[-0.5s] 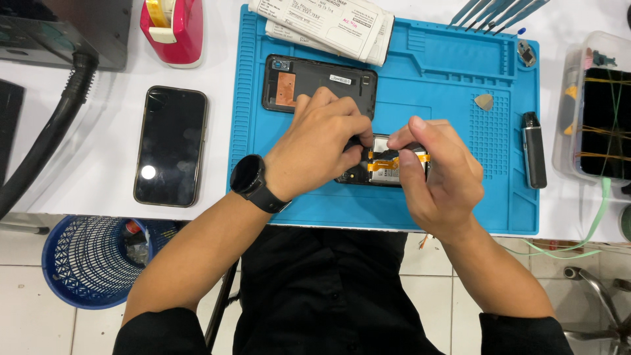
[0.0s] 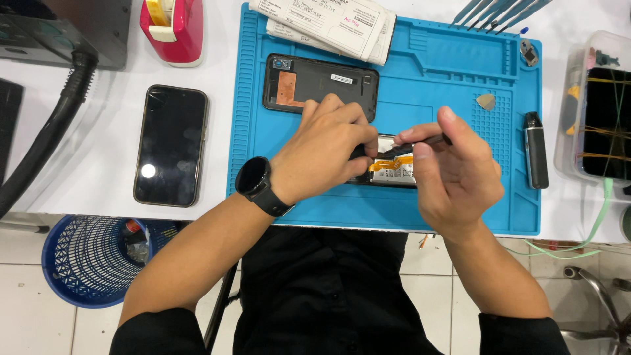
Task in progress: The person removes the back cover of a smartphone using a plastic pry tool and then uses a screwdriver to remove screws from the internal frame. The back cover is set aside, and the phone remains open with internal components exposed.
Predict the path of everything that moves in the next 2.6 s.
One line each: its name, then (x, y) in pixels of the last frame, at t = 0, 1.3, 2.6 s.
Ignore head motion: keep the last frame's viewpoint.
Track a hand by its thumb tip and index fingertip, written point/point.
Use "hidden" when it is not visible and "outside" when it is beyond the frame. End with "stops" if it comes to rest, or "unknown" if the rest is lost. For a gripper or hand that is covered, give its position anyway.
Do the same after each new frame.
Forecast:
small black screwdriver: (419, 143) (408, 116) (397, 124)
left hand: (367, 159)/(369, 159) (336, 103)/(341, 101) (358, 138)/(370, 135)
right hand: (422, 142)/(443, 116) (413, 103)/(435, 74) (390, 112)/(398, 97)

